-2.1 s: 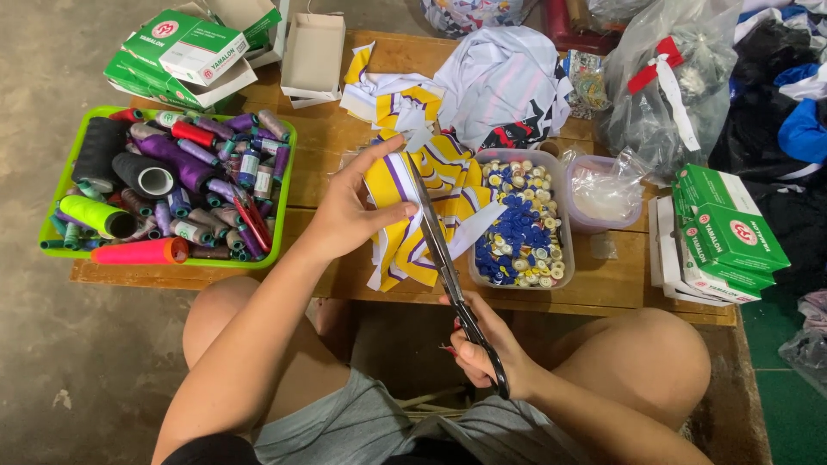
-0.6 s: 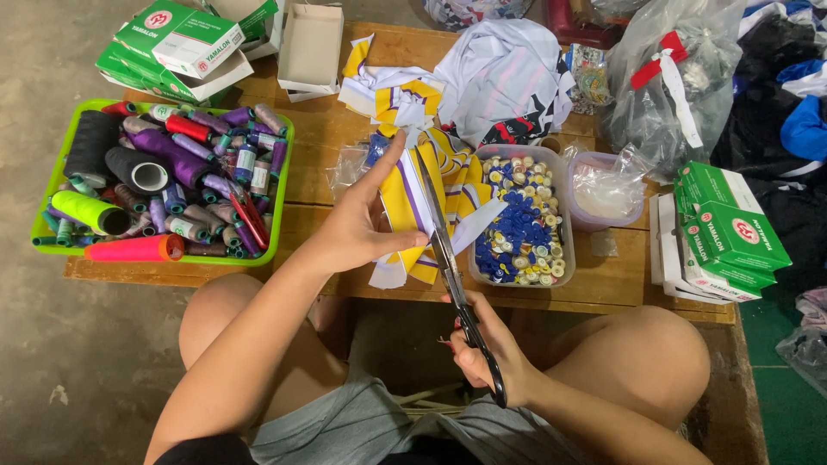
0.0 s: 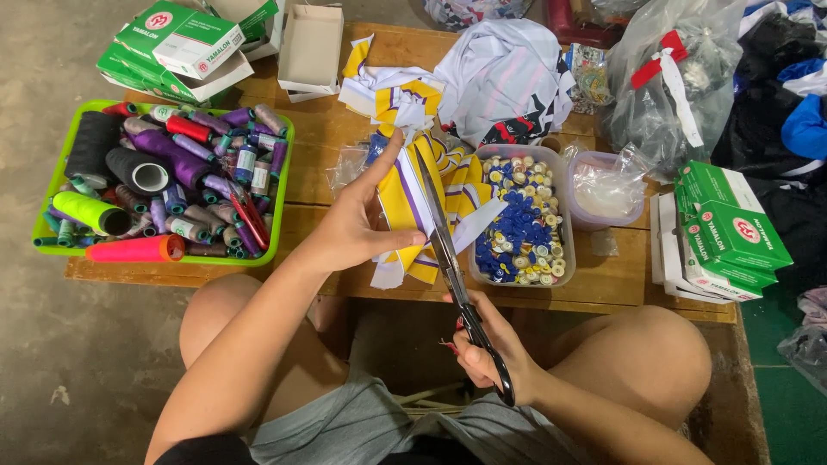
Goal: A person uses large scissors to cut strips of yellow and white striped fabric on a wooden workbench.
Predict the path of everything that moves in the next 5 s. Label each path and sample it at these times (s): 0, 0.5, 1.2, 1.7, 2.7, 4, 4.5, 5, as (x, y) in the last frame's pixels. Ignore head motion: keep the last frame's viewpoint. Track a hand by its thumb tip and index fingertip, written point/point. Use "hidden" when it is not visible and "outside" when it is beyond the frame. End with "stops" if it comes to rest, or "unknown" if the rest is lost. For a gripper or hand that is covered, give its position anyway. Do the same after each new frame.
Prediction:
yellow, white and purple striped fabric strip: (408, 203) (410, 203) (411, 204) (409, 204) (389, 205) stops
left hand: (420, 240)/(402, 137) (421, 243)/(403, 137) (423, 250)/(400, 136) (422, 249)/(399, 134) (400, 188)/(398, 142) (412, 234)/(401, 135) (408, 201)/(406, 148) (414, 220)/(406, 142)

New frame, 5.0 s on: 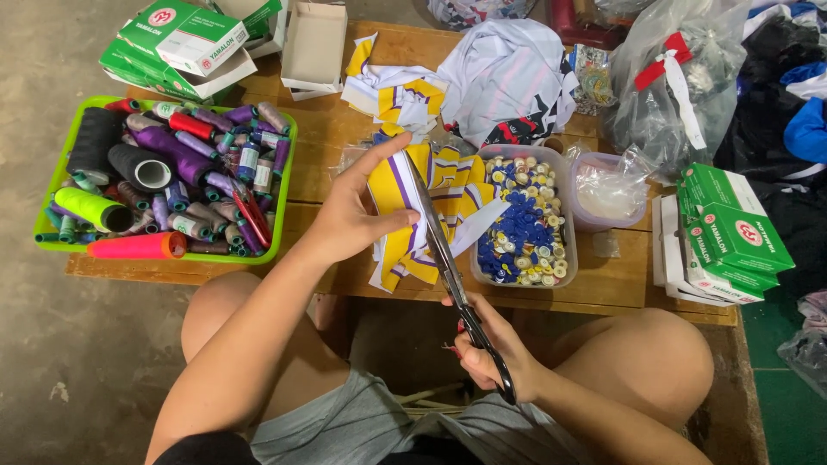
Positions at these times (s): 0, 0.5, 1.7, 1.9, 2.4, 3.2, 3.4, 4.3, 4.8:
left hand: (417, 219)/(410, 141) (432, 229)/(418, 139) (425, 219)/(415, 139) (425, 221)/(409, 135) (426, 224)/(412, 138) (426, 226)/(412, 138) (417, 206)/(412, 140) (425, 230)/(413, 140) (428, 236)/(413, 141)

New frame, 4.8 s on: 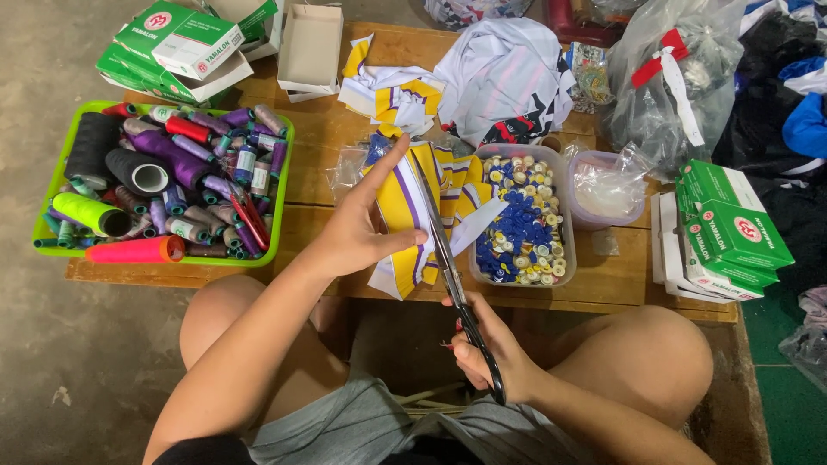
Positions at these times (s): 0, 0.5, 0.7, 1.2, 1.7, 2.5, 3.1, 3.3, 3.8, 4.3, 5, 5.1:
left hand: (425, 237)/(409, 142) (422, 236)/(406, 139) (425, 240)/(407, 140) (424, 242)/(404, 138) (422, 230)/(405, 138) (413, 219)/(408, 145) (423, 234)/(402, 139) (424, 236)/(405, 141) (424, 236)/(405, 140) (425, 240)/(405, 140) (416, 211)/(407, 140) (400, 187)/(405, 141)

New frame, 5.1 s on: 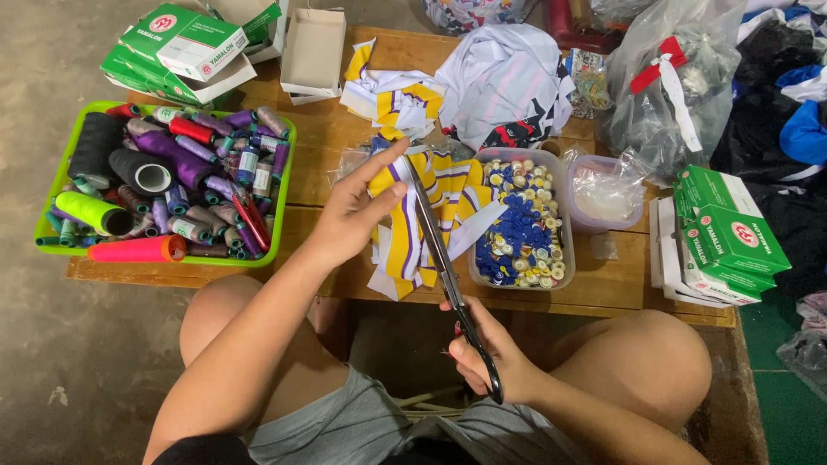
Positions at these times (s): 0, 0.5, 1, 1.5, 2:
left hand: (401, 188)/(406, 143) (398, 192)/(404, 156) (416, 212)/(412, 144) (414, 216)/(410, 147) (421, 229)/(410, 142)

